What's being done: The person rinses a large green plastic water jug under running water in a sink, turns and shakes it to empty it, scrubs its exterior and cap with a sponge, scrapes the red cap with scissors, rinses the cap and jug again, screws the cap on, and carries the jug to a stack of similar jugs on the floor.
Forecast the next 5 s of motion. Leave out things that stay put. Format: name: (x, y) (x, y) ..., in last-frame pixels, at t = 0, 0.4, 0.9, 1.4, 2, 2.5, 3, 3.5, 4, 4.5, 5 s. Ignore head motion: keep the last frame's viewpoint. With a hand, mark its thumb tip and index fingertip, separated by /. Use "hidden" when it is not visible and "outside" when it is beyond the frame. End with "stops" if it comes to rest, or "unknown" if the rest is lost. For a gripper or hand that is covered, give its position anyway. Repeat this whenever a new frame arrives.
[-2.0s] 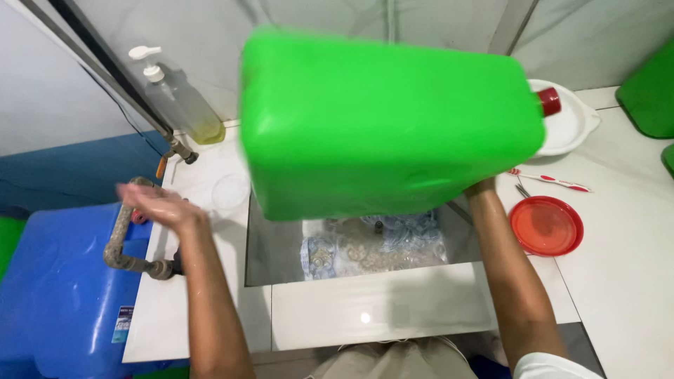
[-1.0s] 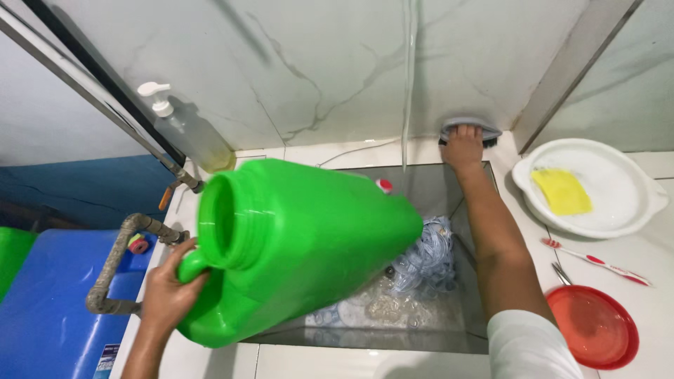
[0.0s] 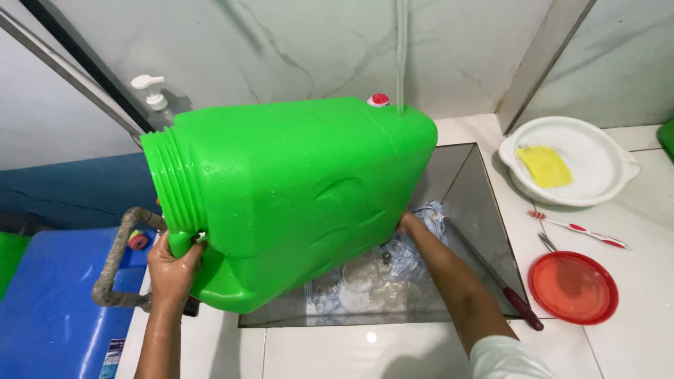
green plastic water jug: (290, 200) (290, 199) (294, 208) (299, 227) (352, 235) (365, 229) (356, 236) (386, 228) (389, 234) (298, 201) outside
large red jug cap: (572, 287) (572, 287) (572, 287) (572, 287) (572, 287) (481, 191) (383, 161) (431, 205) (425, 222) (256, 182) outside
gray scrub brush: (411, 188) (393, 217) hidden hidden (445, 114) (445, 114) (445, 114) (445, 114) (445, 114) (445, 114) hidden
left hand: (202, 243)/(199, 233) (210, 241)/(207, 228) (197, 252)/(195, 239) (191, 264)/(191, 250) (330, 227)/(332, 216) (344, 220)/(349, 209) (341, 235)/(336, 220) (383, 222)/(380, 215) (394, 228)/(394, 224) (245, 221)/(232, 207) outside
right hand: (378, 169)/(364, 178) (402, 173)/(398, 171) (387, 176)/(369, 185) (398, 172)/(383, 177) (482, 193)/(493, 201) (481, 221)/(476, 207) (404, 166)/(397, 147) (468, 171)/(470, 172) (437, 187)/(461, 181) (393, 221)/(391, 230) (168, 273)/(179, 281)

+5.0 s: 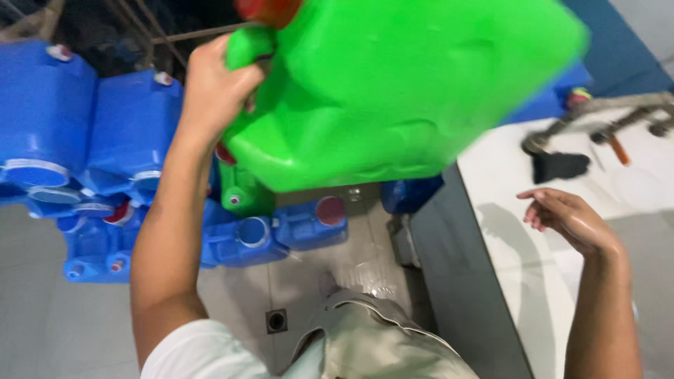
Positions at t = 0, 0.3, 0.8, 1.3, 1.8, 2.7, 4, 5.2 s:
green plastic water jug: (395, 89) (233, 79) (289, 25) (322, 12) (345, 37) (338, 72) hidden hidden
large red jug cap: (269, 8) (181, 5) (346, 55) (366, 62) (379, 62) (361, 63) hidden hidden
green plastic water jug: (244, 189) (244, 189) (244, 189) (244, 189) (244, 189) (244, 189) outside outside
large plastic cap seal strip: hidden hidden (227, 153) (227, 153) (227, 153) (227, 153) outside outside
small plastic spout seal: (234, 200) (234, 200) (234, 200) (234, 200) (234, 200) hidden hidden (598, 313)
left hand: (260, 70)/(267, 57) (230, 68)/(228, 85) (317, 85)/(311, 84) (329, 66)/(327, 69) (343, 70)/(342, 57) (250, 183)/(230, 180) (630, 139)/(666, 96) outside
right hand: (538, 195)/(520, 200) (431, 137)/(421, 144) (386, 54)/(365, 67) (387, 48)/(369, 59) (405, 55)/(379, 64) (311, 173)/(310, 174) outside outside

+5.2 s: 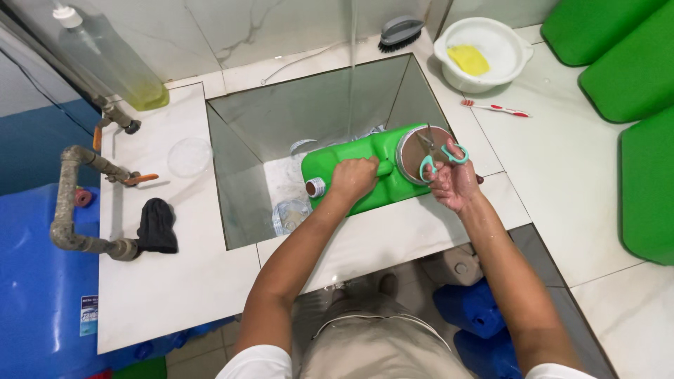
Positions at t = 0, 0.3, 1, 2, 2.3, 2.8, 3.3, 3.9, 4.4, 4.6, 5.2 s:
green plastic water jug: (374, 171) (367, 171) (376, 169) (319, 148) (309, 154) (306, 151) (311, 142) (308, 147) (314, 144) stops
teal-handled scissors: (438, 153) (425, 139) (420, 124) (377, 68) (361, 81) (345, 66) (383, 94) (365, 137) (377, 123) (360, 135) (377, 120)
large plastic cap seal strip: (401, 163) (399, 163) (401, 169) (338, 103) (301, 109) (336, 75) hidden hidden hidden hidden hidden
small plastic spout seal: (315, 187) (312, 187) (310, 187) (299, 206) (319, 179) (341, 121) (351, 103) (339, 129) (352, 138) (354, 144) (359, 161)
left hand: (371, 175)/(368, 169) (369, 177)/(366, 169) (370, 180)/(365, 172) (302, 139)/(278, 142) (291, 123)/(297, 135) (296, 96)/(290, 103) (298, 74)/(294, 82) (287, 97)/(292, 100) (303, 100)/(306, 103) (312, 100)/(316, 104) (319, 116)/(320, 116)
right hand: (452, 140)/(432, 171) (428, 118)/(419, 144) (420, 131)/(417, 115) (384, 66)/(383, 57) (369, 74)/(368, 70) (344, 69)/(351, 65) (370, 99)/(386, 112) (369, 135)/(371, 160) (368, 128)/(372, 122) (370, 144)/(366, 127) (373, 126)/(376, 115)

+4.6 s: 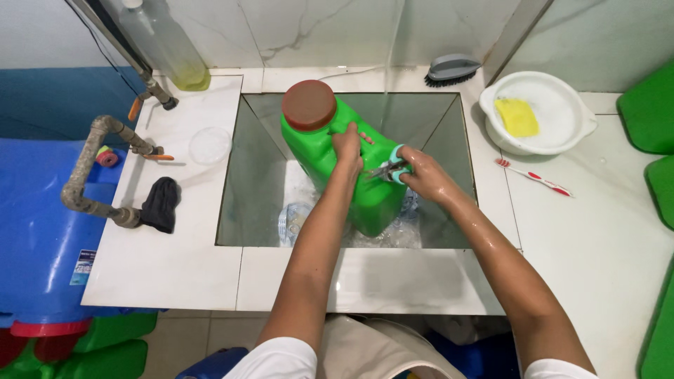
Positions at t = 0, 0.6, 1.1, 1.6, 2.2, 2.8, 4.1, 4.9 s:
green plastic water jug: (345, 160) (348, 162) (343, 164) (344, 163) (340, 167) (333, 172) (377, 178) (395, 170)
teal-handled scissors: (391, 166) (413, 155) (402, 166) (418, 157) (412, 143) (460, 163) (490, 204) (490, 204)
yellow sponge: (517, 117) (517, 117) (517, 117) (517, 117) (517, 117) (517, 117) (376, 135) (398, 77)
small plastic spout seal: (386, 169) (387, 187) (385, 178) (394, 174) hidden hidden hidden hidden
left hand: (355, 116)/(358, 121) (358, 133)/(359, 133) (351, 130)/(353, 130) (353, 127)/(354, 129) (355, 129)/(350, 131) (327, 141)/(330, 141) (390, 162)/(372, 157) (416, 136)/(411, 126)
right hand: (401, 176)/(401, 158) (410, 157)/(416, 147) (397, 174)/(402, 165) (404, 162)/(406, 156) (400, 145)/(407, 132) (450, 168)/(464, 174) (402, 123)/(403, 115) (400, 73)/(404, 71)

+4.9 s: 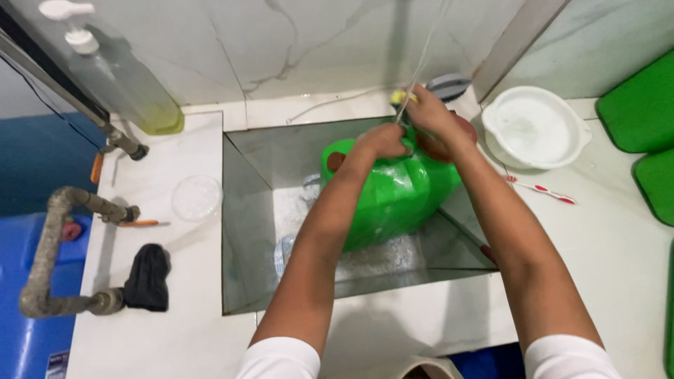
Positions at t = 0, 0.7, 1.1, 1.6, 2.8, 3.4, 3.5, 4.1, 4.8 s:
green plastic water jug: (395, 189) (365, 193) (391, 177) (390, 181) (334, 208) (335, 200) (330, 201) (306, 216) (310, 216)
yellow sponge: (401, 99) (400, 103) (393, 104) (379, 91) (365, 132) (352, 185) (349, 195) (339, 235) (333, 154)
left hand: (413, 153)/(404, 142) (358, 154)/(353, 141) (406, 138)/(403, 120) (398, 143)/(391, 135) (317, 185)/(298, 197) (321, 182)/(305, 194) (302, 186)/(285, 196) (255, 202)/(248, 218) (260, 208)/(256, 224)
right hand: (395, 92)/(397, 88) (391, 97)/(392, 97) (390, 99)/(367, 102) (385, 97)/(380, 91) (359, 141)/(361, 128) (313, 223)/(310, 215) (322, 231)/(314, 222) (336, 227)/(330, 222) (329, 166)/(335, 148)

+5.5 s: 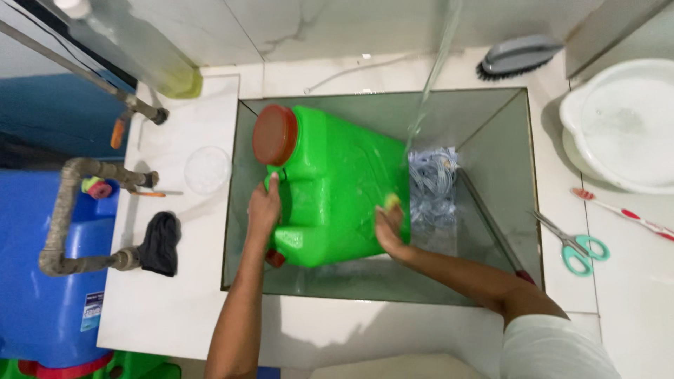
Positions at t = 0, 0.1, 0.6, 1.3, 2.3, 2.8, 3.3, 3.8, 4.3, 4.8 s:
green plastic water jug: (332, 189) (332, 189) (344, 191) (351, 200) (350, 199) (343, 199) (359, 192) (363, 201) (402, 175) (407, 178)
yellow sponge: (392, 202) (383, 167) (333, 104) (369, 146) (341, 119) (340, 111) (340, 103) (351, 111) hidden hidden
left hand: (274, 175)/(273, 192) (275, 174)/(275, 193) (286, 176)/(288, 191) (318, 176)/(309, 180) (327, 172)/(317, 149) (325, 177)/(316, 159) (337, 142)/(328, 140) (365, 150)/(354, 147) (455, 137)/(451, 111) (461, 128)/(463, 101)
right hand: (380, 197)/(377, 202) (380, 175)/(377, 178) (339, 119)/(341, 100) (388, 149)/(381, 145) (356, 119)/(358, 117) (419, 149)/(409, 160) (358, 112)/(355, 99) (354, 108)/(362, 106) (422, 149)/(420, 130) (413, 147)/(410, 128)

